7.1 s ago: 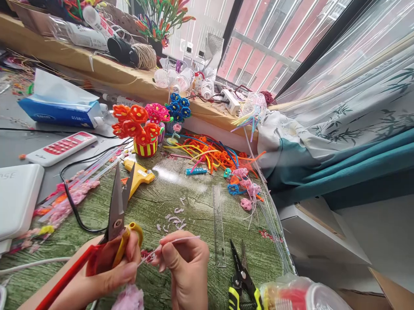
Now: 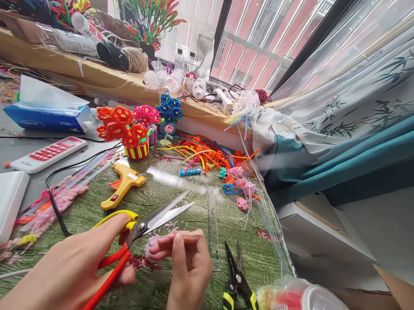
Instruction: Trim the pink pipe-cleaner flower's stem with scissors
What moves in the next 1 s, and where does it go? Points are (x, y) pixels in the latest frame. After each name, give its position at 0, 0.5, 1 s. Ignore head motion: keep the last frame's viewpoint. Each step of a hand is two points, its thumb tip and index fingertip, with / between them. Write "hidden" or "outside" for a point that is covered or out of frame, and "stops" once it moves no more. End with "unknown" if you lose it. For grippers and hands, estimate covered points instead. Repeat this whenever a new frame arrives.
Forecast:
red and yellow handled scissors: (135, 232) (125, 231) (112, 229)
right hand: (184, 230)/(169, 245) (177, 234)/(172, 242) (190, 228)/(185, 251)

